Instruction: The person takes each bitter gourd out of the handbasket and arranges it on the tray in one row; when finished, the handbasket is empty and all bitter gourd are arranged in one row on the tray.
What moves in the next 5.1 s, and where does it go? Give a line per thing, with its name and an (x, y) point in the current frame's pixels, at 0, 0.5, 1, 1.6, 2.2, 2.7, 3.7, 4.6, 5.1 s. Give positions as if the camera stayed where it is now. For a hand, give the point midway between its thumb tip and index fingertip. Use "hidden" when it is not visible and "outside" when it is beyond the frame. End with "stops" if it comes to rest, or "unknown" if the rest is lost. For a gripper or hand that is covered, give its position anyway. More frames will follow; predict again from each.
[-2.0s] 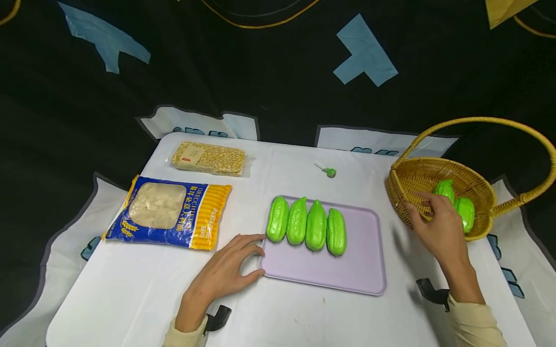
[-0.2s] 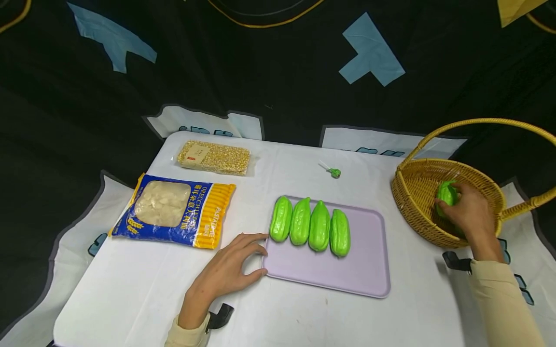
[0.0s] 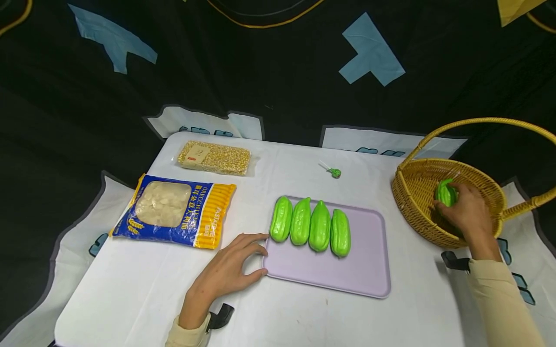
green bitter gourd: (446, 196) (444, 191) (442, 189) (428, 193) (406, 210) (386, 223) (361, 236) stops
right hand: (437, 193) (436, 190) (432, 188) (420, 194) (398, 211) (377, 222) (352, 231) (353, 232) (367, 227)

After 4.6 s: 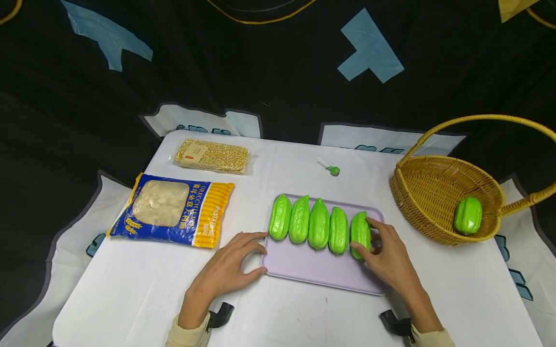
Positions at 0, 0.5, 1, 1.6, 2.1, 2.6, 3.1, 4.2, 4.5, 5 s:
green bitter gourd: (468, 216) (468, 216) (468, 216) (468, 216) (466, 211) (465, 207) (462, 207) (456, 201) (456, 200) (452, 201)
right hand: (352, 230) (366, 225) (404, 212) (440, 206) (451, 201) (455, 199) (448, 202) (448, 199) (449, 199) (443, 202)

